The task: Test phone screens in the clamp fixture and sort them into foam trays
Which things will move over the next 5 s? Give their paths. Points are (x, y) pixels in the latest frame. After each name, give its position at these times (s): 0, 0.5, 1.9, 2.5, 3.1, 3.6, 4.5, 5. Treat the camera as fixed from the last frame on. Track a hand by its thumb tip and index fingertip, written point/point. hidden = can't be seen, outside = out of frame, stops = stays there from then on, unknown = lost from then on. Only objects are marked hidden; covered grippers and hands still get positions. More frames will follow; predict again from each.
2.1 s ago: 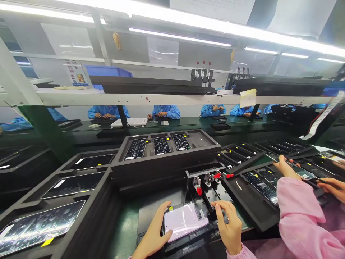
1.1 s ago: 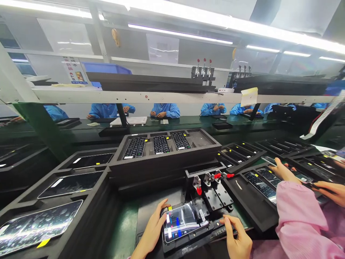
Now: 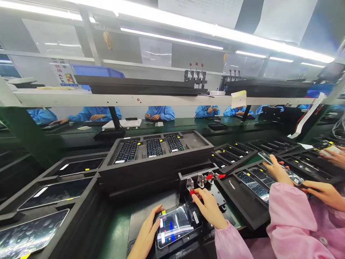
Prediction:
phone with yellow tab: (176, 225) (177, 225) (177, 224) (176, 225) (182, 222) stops
black sliding fixture cradle: (180, 244) (181, 243) (181, 243) (185, 242) (192, 237) stops
red-handled toggle clamp: (192, 191) (192, 191) (191, 191) (193, 171) stops
red-handled toggle clamp: (209, 177) (209, 177) (209, 177) (209, 177) (203, 186) stops
left hand: (158, 218)/(160, 206) (158, 218)/(161, 207) outside/(162, 212) (166, 255)/(167, 212) (174, 247)/(177, 214) (174, 244)/(175, 208) stops
right hand: (195, 194)/(193, 195) (195, 195)/(193, 196) (193, 194)/(194, 199) (208, 189)/(207, 197) (206, 199)/(204, 190) (203, 187)/(203, 192) (201, 189)/(204, 193) (201, 190)/(204, 193)

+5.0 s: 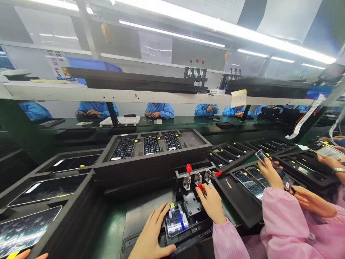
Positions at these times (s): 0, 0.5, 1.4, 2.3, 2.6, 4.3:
phone with yellow tab: (177, 219) (177, 220) (190, 217) stops
black sliding fixture cradle: (187, 235) (187, 235) (199, 228) stops
red-handled toggle clamp: (201, 186) (200, 187) (205, 174) stops
red-handled toggle clamp: (218, 173) (218, 173) (218, 172) (211, 183) stops
left hand: (169, 243)/(171, 208) (170, 246)/(170, 208) (184, 240)/(180, 203) stops
right hand: (198, 188)/(200, 192) (198, 189)/(200, 192) (216, 173)/(217, 168) (217, 188)/(220, 181) (217, 188)/(219, 182) (212, 189)/(210, 186)

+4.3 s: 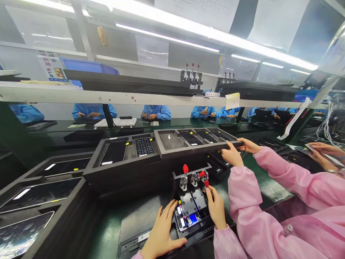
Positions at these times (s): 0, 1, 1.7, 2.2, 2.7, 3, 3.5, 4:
phone with yellow tab: (187, 218) (187, 218) (187, 217) (144, 236) (136, 242) (136, 242) (136, 241) (127, 246)
black sliding fixture cradle: (196, 229) (197, 230) (198, 233) outside outside stops
red-handled toggle clamp: (206, 183) (207, 183) (213, 174) stops
left hand: (183, 240)/(178, 202) (182, 240)/(178, 203) (181, 240)/(178, 202) (126, 250)/(121, 219) (108, 217)/(102, 203) (100, 186)/(95, 175) (89, 170)/(91, 168) (65, 254)/(65, 240)
right hand: (208, 189)/(206, 186) (194, 136)/(190, 142) (218, 154)/(210, 150) (156, 248)/(157, 225) (160, 225)/(155, 211) (160, 230)/(148, 211) (156, 229)/(149, 203) outside/(108, 231)

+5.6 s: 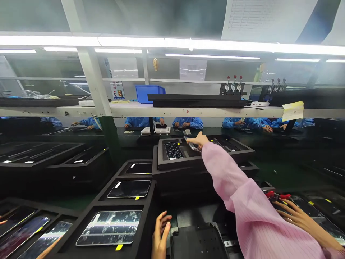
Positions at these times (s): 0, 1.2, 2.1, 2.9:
phone with yellow tab: (193, 146) (203, 247) (222, 244) (229, 240)
black sliding fixture cradle: (197, 244) (197, 244) outside outside
red-handled toggle clamp: (246, 185) (246, 185) (246, 185) (244, 207)
left hand: (167, 222)/(166, 214) (189, 228)/(190, 227) (208, 234)/(210, 240) (216, 231)/(216, 218)
right hand: (186, 141)/(197, 134) outside/(215, 217) (253, 196)/(255, 182) (255, 228)/(255, 212)

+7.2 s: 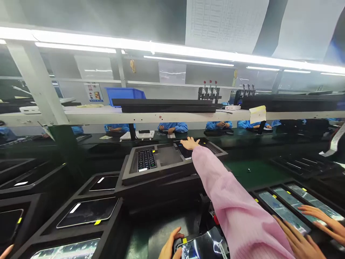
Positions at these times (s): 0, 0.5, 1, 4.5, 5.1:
phone with yellow tab: (202, 248) hidden hidden (208, 245) (208, 245)
black foam tray: (172, 160) (172, 160) (172, 160) (166, 163) (174, 163)
red-handled toggle clamp: (215, 218) (215, 218) (217, 216) (217, 193) (217, 193)
right hand: (183, 141)/(181, 142) (194, 147)/(189, 145) (218, 219)/(218, 214) (213, 148)/(213, 152) (223, 153)/(224, 156)

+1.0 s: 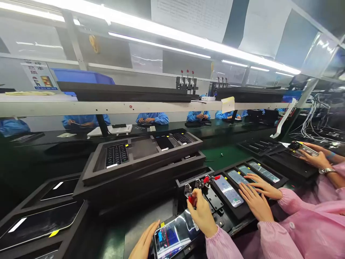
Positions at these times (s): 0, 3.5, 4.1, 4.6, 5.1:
phone with yellow tab: hidden (178, 226) (178, 226) (178, 226) (185, 233)
red-handled toggle clamp: (191, 199) (190, 178) stops
right hand: (191, 202)/(191, 197) (190, 138)/(190, 142) (198, 142)/(199, 145) (205, 180)/(209, 184) (215, 178)/(218, 169)

